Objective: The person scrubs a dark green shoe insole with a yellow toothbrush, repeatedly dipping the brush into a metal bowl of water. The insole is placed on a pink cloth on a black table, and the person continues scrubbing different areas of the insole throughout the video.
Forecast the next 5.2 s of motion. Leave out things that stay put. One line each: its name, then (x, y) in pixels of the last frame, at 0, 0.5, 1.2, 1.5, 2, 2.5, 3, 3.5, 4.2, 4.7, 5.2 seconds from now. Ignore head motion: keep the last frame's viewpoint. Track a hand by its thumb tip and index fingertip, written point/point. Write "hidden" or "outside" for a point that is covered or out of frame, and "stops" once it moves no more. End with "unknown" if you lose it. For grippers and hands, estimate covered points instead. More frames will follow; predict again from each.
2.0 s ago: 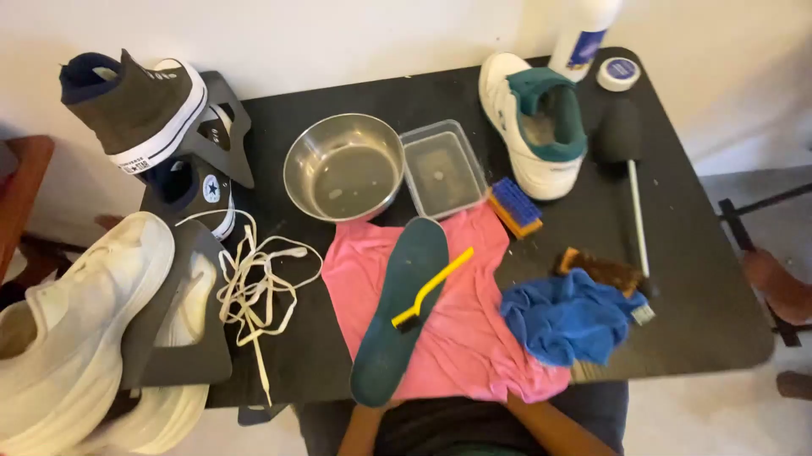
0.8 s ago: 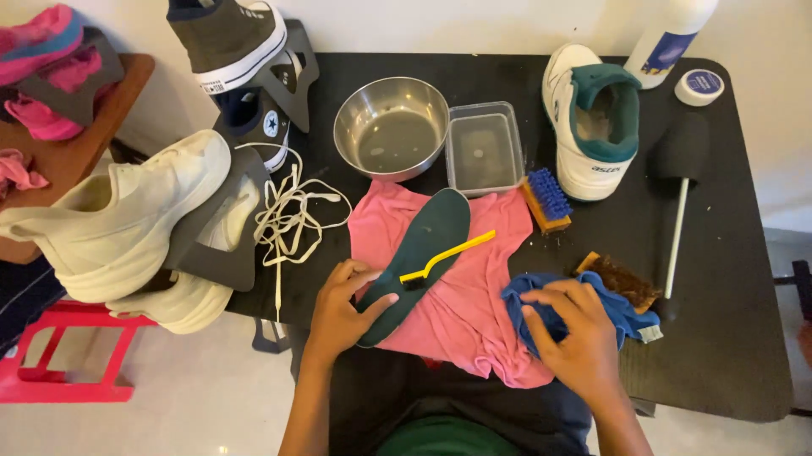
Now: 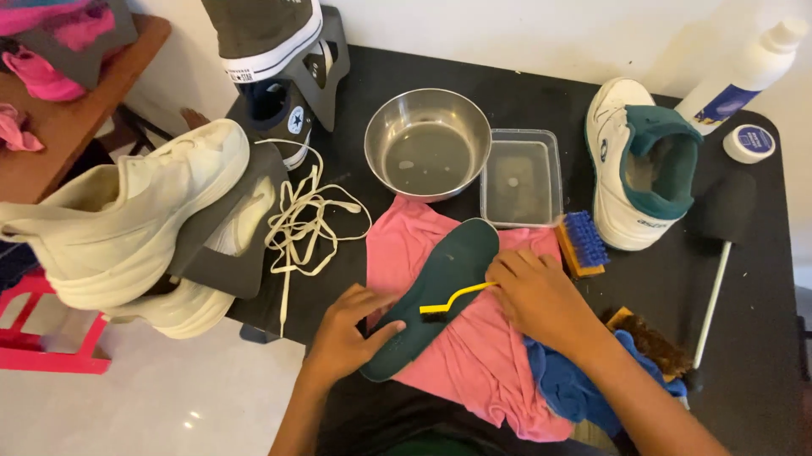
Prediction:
dark green shoe insole: (434, 298) (437, 317) (450, 312) (452, 309) (453, 309) (452, 308) (453, 306) (453, 302) (401, 289) stops
yellow toothbrush: (467, 293) (511, 267) (517, 285) (526, 268) (504, 274) (499, 298) (531, 283) (534, 277) (523, 250) (480, 329) (457, 309)
left hand: (402, 324)/(402, 297) (396, 305)/(408, 293) (434, 344)/(437, 281) (435, 341)/(433, 279) (434, 343)/(433, 280) (436, 341)/(433, 280) (433, 342)/(432, 283) (425, 313)/(427, 290) (394, 338)/(378, 352) (439, 353)/(421, 270) (439, 359)/(412, 265)
right hand: (495, 288)/(490, 279) (528, 251)/(532, 258) (513, 279)/(524, 276) (527, 266)/(538, 260) (507, 270)/(513, 260) (505, 284)/(508, 275) (531, 279)/(531, 272) (546, 266)/(542, 259) (558, 256)/(550, 236) (500, 319)/(476, 317) (478, 303)/(456, 297)

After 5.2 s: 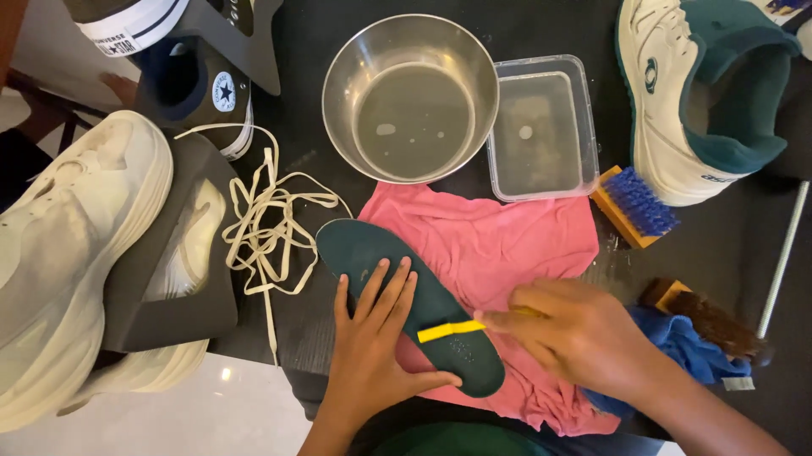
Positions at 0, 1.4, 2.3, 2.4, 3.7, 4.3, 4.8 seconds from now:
dark green shoe insole: (412, 304) (411, 304) (411, 304) (410, 306) (452, 278) stops
yellow toothbrush: (480, 324) (478, 327) (526, 354) (532, 317) (471, 91) (457, 119) (459, 119)
left hand: (465, 381)/(416, 275) (463, 383)/(413, 273) (460, 391)/(431, 289) (447, 356)/(437, 298) (389, 191)/(423, 180) (404, 186)/(414, 192) (404, 185)/(409, 195)
right hand: (508, 324)/(479, 318) (506, 340)/(480, 323) (543, 358)/(526, 342) (549, 326)/(542, 306) (501, 116)/(501, 94) (476, 142)/(480, 134) (480, 136)/(484, 138)

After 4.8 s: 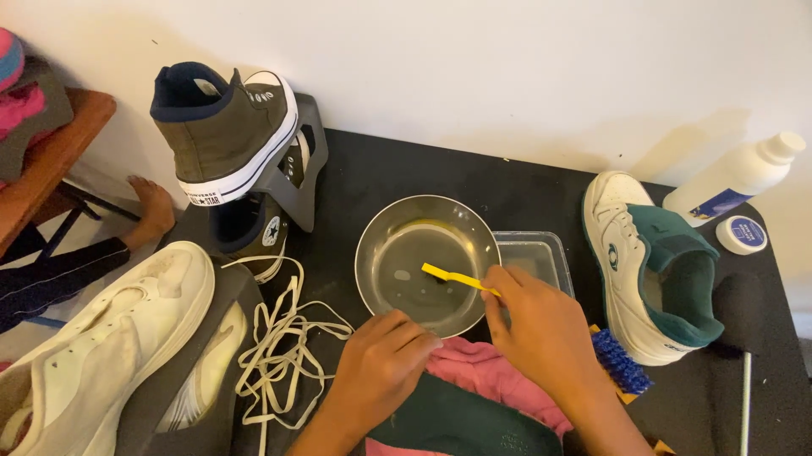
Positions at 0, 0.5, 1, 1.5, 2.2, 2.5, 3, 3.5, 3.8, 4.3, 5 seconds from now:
dark green shoe insole: (461, 419) (461, 419) (461, 419) (461, 419) (448, 424) (442, 424) (443, 414) (442, 399) stops
yellow toothbrush: (472, 281) (473, 275) (481, 251) (583, 307) (572, 332) (582, 328) (592, 331) (608, 345) (588, 376) (551, 431) (543, 433)
left hand: (425, 334)/(430, 345) (429, 331)/(424, 351) (437, 332)/(428, 344) (512, 407)/(507, 382) (512, 412)/(513, 375) (507, 418)/(497, 394) (495, 402)/(485, 402) (484, 433)/(499, 389) outside/(498, 390) outside/(492, 386) outside/(495, 377)
right hand: (489, 297)/(492, 300) (498, 294)/(495, 289) (518, 278)/(512, 272) (606, 342)/(603, 321) (586, 359)/(585, 345) (601, 359)/(602, 347) (610, 359)/(615, 355) (630, 359)/(633, 357) (593, 381)/(603, 377) (559, 431)/(566, 436) (559, 445)/(563, 443)

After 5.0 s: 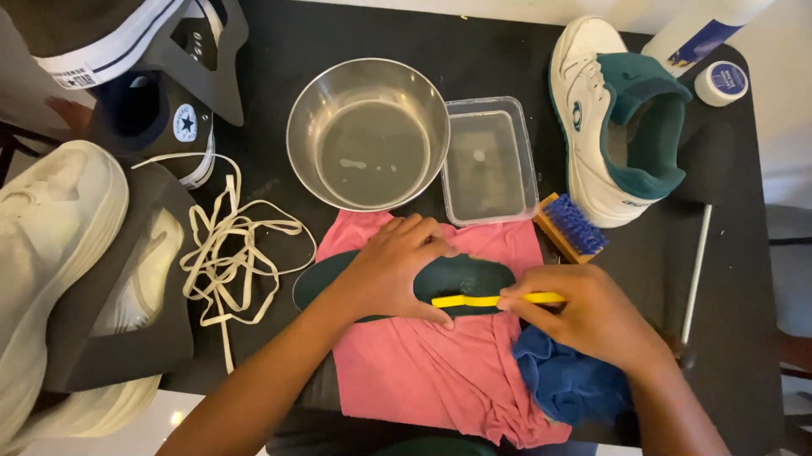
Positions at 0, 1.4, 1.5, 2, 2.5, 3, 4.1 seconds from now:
yellow toothbrush: (497, 300) (505, 280) (527, 280) (552, 285) (509, 284) (547, 292) (568, 277)
left hand: (450, 331)/(454, 257) (452, 332)/(456, 257) (452, 331)/(455, 257) (450, 331)/(455, 258) (449, 333)/(455, 258) (447, 333)/(456, 259) (453, 295)/(465, 262)
right hand: (512, 309)/(517, 306) (522, 294)/(524, 281) (539, 292)/(539, 286) (552, 291)/(550, 284) (524, 293)/(520, 283) (545, 300)/(544, 297) (586, 280)/(584, 274)

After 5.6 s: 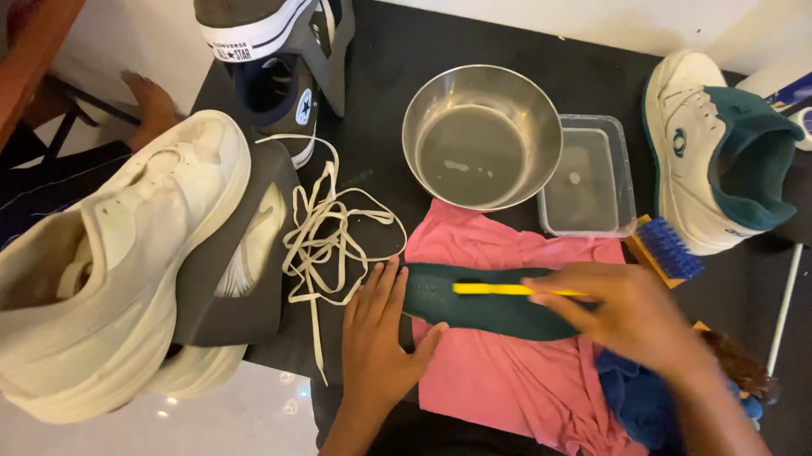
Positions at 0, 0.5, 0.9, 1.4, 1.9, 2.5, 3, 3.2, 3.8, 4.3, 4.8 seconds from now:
dark green shoe insole: (482, 300) (485, 297) (486, 297) (491, 296) (494, 296) (494, 296) (496, 296) (497, 298) stops
yellow toothbrush: (520, 290) (536, 304) (518, 306) (461, 292) (527, 290) (494, 293) (520, 292) (497, 294) (476, 292) (526, 289) (473, 295)
right hand: (544, 303)/(527, 284) (541, 317)/(524, 302) (526, 318)/(509, 304) (482, 300)/(470, 291) (524, 303)/(507, 290) (511, 307)/(493, 290) (521, 304)/(507, 292) (508, 307)/(493, 295) (495, 302)/(481, 285) (525, 305)/(515, 286) (489, 304)/(477, 289)

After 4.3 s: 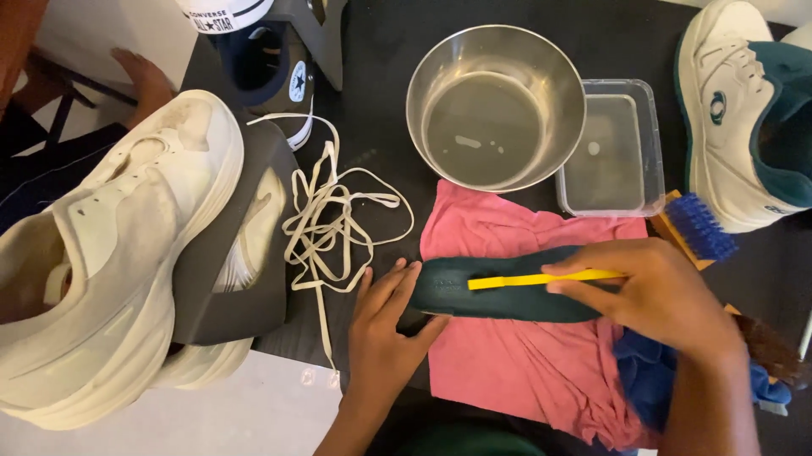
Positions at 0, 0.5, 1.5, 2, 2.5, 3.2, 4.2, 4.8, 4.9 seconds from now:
yellow toothbrush: (543, 279) (485, 285) (581, 292) (636, 223) (555, 155) (562, 160) (541, 295) (548, 299) (564, 299)
left hand: (444, 311)/(417, 267) (445, 311)/(419, 268) (458, 321)/(433, 270) (458, 302)/(448, 283) (491, 235)/(486, 189) (480, 231)/(483, 191) (464, 321)/(444, 257) stops
right hand: (542, 296)/(531, 275) (503, 296)/(490, 280) (588, 301)/(571, 288) (654, 253)/(655, 222) (576, 184)/(569, 162) (585, 180)/(582, 167) (553, 303)/(547, 305) (566, 308)/(561, 311) (573, 308)/(564, 311)

